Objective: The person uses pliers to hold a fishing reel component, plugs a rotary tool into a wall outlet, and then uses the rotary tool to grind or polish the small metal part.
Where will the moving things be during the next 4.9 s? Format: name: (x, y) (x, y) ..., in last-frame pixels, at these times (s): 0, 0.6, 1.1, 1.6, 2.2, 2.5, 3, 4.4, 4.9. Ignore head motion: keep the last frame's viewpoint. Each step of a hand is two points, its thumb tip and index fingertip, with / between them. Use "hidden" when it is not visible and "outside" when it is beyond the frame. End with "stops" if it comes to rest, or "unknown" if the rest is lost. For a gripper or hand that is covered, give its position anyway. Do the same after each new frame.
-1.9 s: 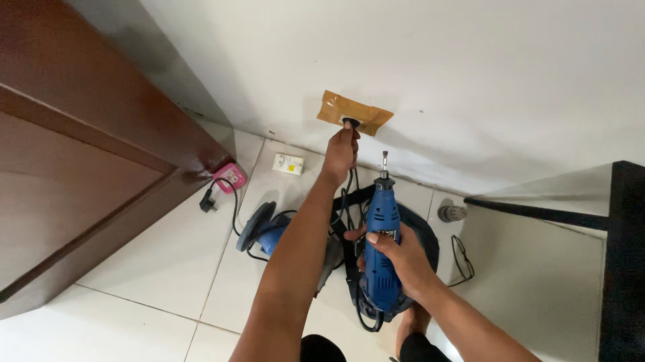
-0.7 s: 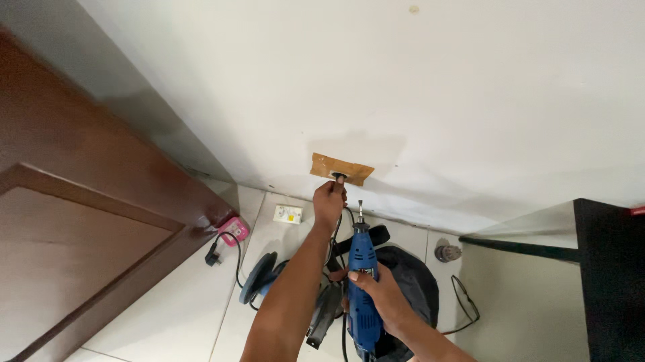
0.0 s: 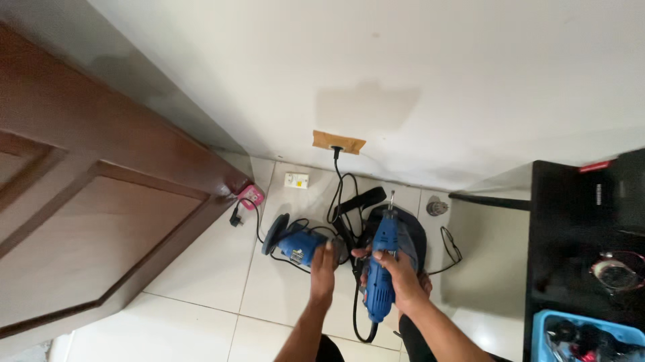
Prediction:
blue rotary tool: (383, 263) outside outside hidden hidden hidden outside outside outside
left hand: (328, 244)/(333, 241) outside outside unknown
right hand: (373, 255)/(367, 250) outside outside unknown

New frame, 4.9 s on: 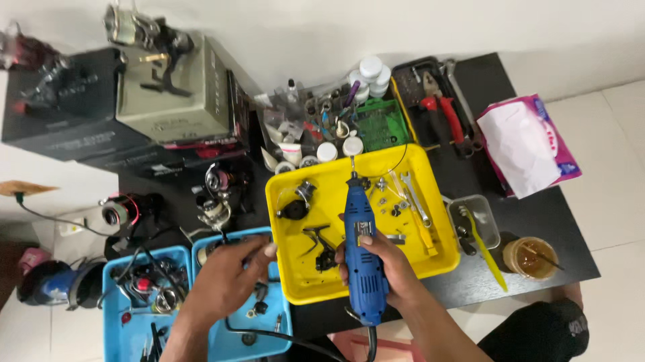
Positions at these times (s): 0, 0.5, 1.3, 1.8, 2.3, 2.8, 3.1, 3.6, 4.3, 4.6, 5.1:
blue rotary tool: (363, 251) (373, 265) (386, 334) (411, 358) outside outside outside (420, 349) (405, 328) (403, 322) (396, 321)
left hand: (273, 247)/(278, 266) (225, 283)/(241, 274) (208, 354)/(209, 344) outside outside outside outside outside outside/(371, 343) outside/(372, 345) outside/(370, 347)
right hand: (362, 241)/(341, 217) (376, 263)/(356, 249) (401, 334)/(368, 308) (429, 356)/(384, 326) outside/(368, 334) outside/(392, 349) outside/(414, 339) (434, 359)/(405, 306) (411, 350)/(407, 285) (408, 339)/(402, 286) (401, 341)/(397, 284)

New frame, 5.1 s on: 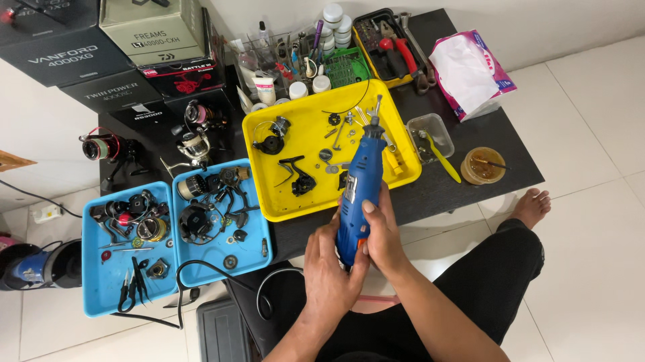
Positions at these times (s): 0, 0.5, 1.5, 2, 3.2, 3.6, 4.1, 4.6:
blue rotary tool: (361, 195) (359, 216) (354, 216) (351, 220) (354, 224) (366, 222) (375, 239) (376, 244)
left hand: (362, 248)/(339, 221) (362, 266)/(340, 240) (357, 268)/(338, 244) (356, 269)/(335, 243) (359, 274)/(337, 248) (366, 279)/(337, 245) (368, 288)/(340, 253) (374, 298)/(334, 251)
right hand: (365, 203)/(362, 175) (358, 231)/(358, 198) (354, 235)/(354, 201) (350, 237)/(352, 202) (353, 242)/(356, 207) (350, 244)/(356, 204) (358, 265)/(358, 214) (365, 275)/(356, 224)

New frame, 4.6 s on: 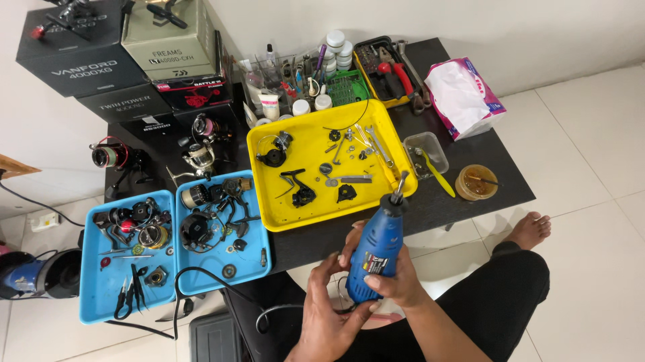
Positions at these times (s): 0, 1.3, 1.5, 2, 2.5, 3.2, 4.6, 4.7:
blue rotary tool: (376, 249) (400, 220) (401, 230) (391, 230) (365, 213) (365, 208) (367, 228) (374, 226)
left hand: (373, 305)/(334, 258) (383, 281)/(368, 257) (383, 282)/(369, 264) (387, 301)/(365, 266) (349, 276)/(375, 258) (347, 263)/(375, 253) (361, 283)/(369, 265) (371, 286)/(370, 257)
right hand: (365, 276)/(357, 229) (395, 228)/(380, 190) (393, 236)/(383, 198) (384, 236)/(382, 201) (387, 264)/(383, 188) (377, 252)/(384, 185) (367, 244)/(354, 196) (362, 231)/(357, 185)

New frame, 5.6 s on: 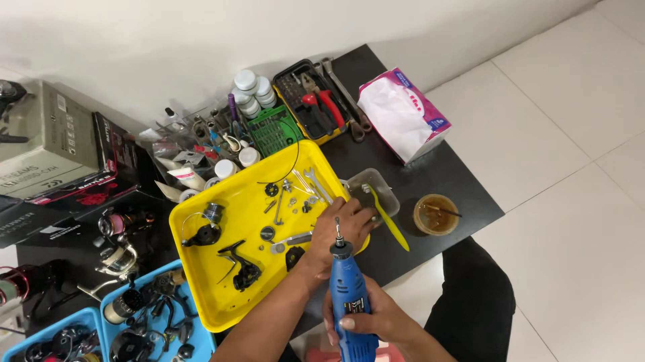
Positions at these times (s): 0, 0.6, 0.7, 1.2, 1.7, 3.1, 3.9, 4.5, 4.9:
blue rotary tool: (351, 305) (351, 307) (353, 309) (371, 290) (322, 301) (295, 291) (322, 299) stops
small metal fishing reel handle: (359, 203) (356, 192) (355, 195) (322, 205) (281, 252) (242, 233) (240, 236) (244, 237) (245, 238)
left hand: (374, 222)/(373, 212) (361, 187)/(357, 185) (356, 187)/(354, 187) (302, 196)/(307, 200) (269, 253)/(274, 249) (239, 225)/(251, 231) (261, 242)/(239, 248) (264, 245)/(244, 249) (266, 246)/(244, 250)
right hand: (341, 318)/(320, 278) (342, 322)/(321, 278) (345, 323)/(323, 279) (363, 296)/(350, 243) (309, 311)/(308, 236) (305, 350)/(299, 247) (308, 320)/(314, 254) stops

